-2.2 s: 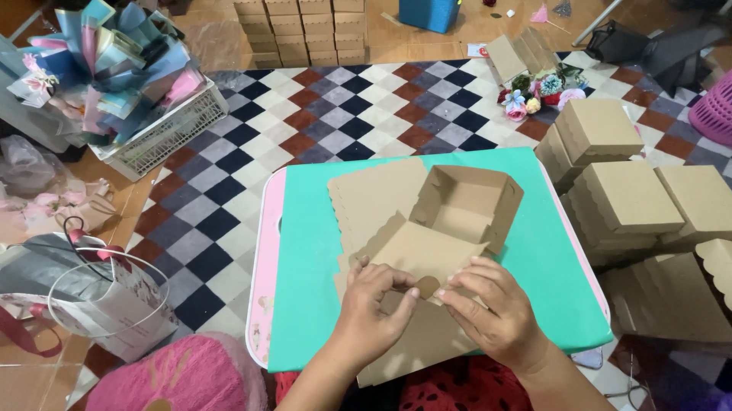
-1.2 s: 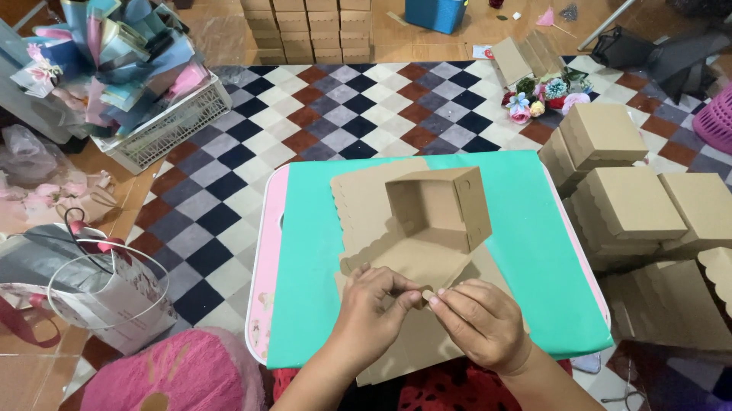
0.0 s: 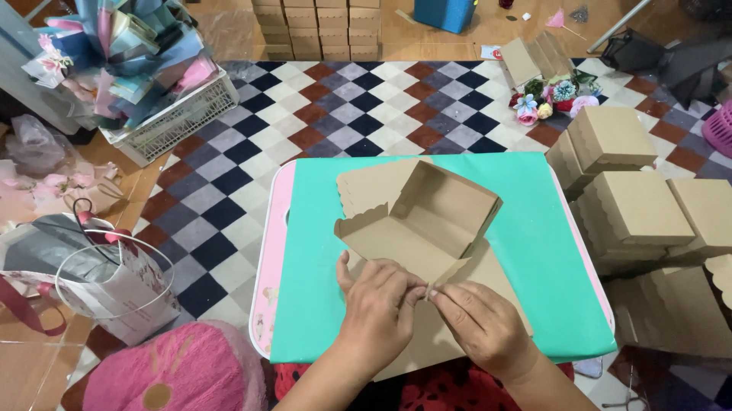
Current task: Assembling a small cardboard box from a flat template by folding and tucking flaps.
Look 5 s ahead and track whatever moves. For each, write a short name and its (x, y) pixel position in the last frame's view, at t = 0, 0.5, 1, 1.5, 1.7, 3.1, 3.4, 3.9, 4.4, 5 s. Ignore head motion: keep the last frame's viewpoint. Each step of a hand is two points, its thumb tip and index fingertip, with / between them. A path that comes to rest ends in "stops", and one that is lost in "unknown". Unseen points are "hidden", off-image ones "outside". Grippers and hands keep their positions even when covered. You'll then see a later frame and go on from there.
brown cardboard box with scalloped lid: (423, 226) (420, 231) (419, 236) (420, 237) (416, 239) (429, 288) (428, 289) (454, 308) (451, 270) (456, 246)
left hand: (416, 287)/(419, 292) (420, 292)/(423, 300) (424, 291)/(420, 301) (426, 299)/(424, 307) (436, 312)/(428, 314) (397, 274)/(370, 218) (392, 268)/(374, 221) (399, 277)/(397, 244) (391, 269)/(394, 249) (417, 288)/(421, 258)
right hand: (438, 300)/(432, 291) (433, 302)/(434, 297) (434, 306)/(433, 300) (435, 310)/(432, 304) (436, 310)/(446, 299) (496, 292)/(504, 255) (492, 292)/(511, 273) (523, 291)/(516, 248) (542, 284)/(550, 273) (456, 295)/(457, 287)

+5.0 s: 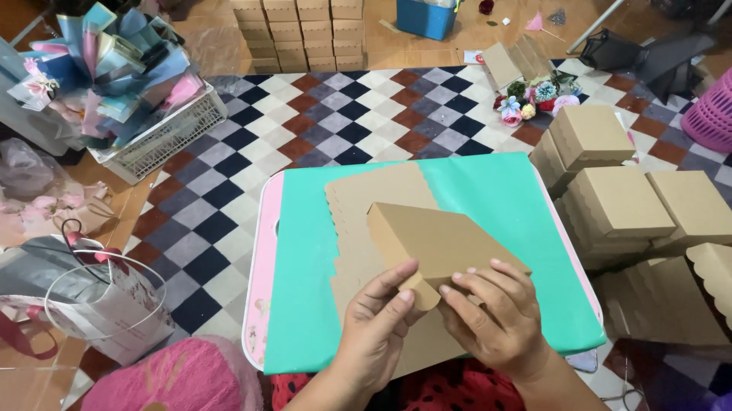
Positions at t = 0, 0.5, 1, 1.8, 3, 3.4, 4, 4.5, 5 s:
left hand: (407, 294)/(411, 264) (405, 295)/(397, 259) (411, 299)/(393, 261) (434, 295)/(390, 251) (432, 296)/(387, 263) (428, 301)/(383, 270) (431, 304)/(387, 278) (435, 304)/(379, 270) (436, 314)/(387, 278)
right hand: (445, 299)/(446, 291) (455, 299)/(449, 287) (446, 305)/(445, 297) (469, 294)/(465, 290) (455, 293)/(452, 292) (448, 302)/(447, 301) (451, 309)/(449, 305) (450, 307)/(454, 307) (447, 313)/(449, 311)

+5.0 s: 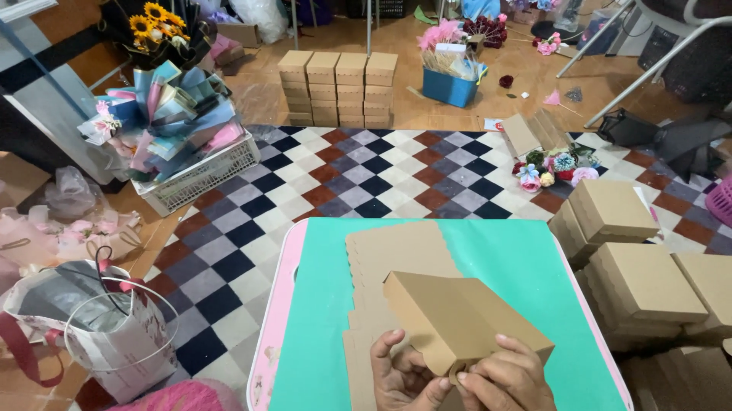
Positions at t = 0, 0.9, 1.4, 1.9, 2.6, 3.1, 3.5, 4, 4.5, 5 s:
brown cardboard box with scalloped lid: (460, 322) (423, 373) (453, 395) (469, 371) (470, 373) (483, 377) (463, 378) (440, 328) (425, 332) (425, 337)
left hand: (449, 379)/(401, 334) outside/(433, 403) (478, 352)/(487, 356) (440, 381)/(405, 365) (402, 350)/(415, 320) (421, 346)/(433, 319) (382, 357)/(406, 328) (391, 303)/(400, 281) (370, 304)/(388, 280) (354, 344)/(392, 341)
right hand: (462, 379)/(463, 378) (470, 403)/(496, 394) (502, 361)/(510, 364) (536, 340)/(554, 347) (525, 340)/(536, 323) (539, 349)/(555, 323) (531, 343)/(535, 336) (502, 310)/(503, 282) (474, 339)/(477, 310) (500, 353)/(479, 327)

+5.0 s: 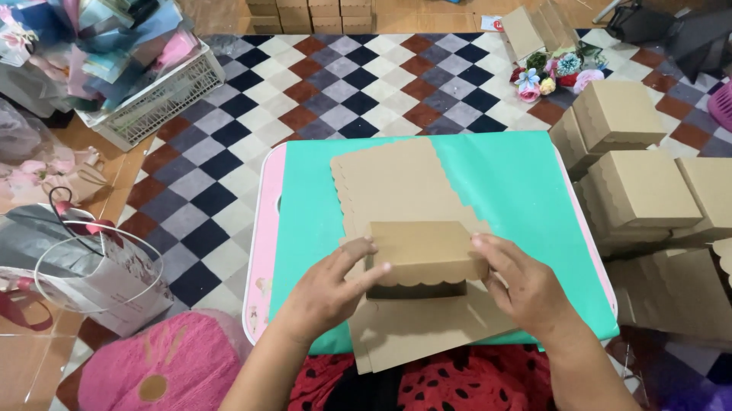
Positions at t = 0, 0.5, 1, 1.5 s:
left hand: (346, 271)/(387, 266) (356, 297)/(389, 295) (365, 311)/(379, 296) (366, 322)/(386, 304)
right hand: (497, 269)/(478, 246) (474, 308)/(452, 281) (468, 301)/(456, 282) (464, 300)/(455, 281)

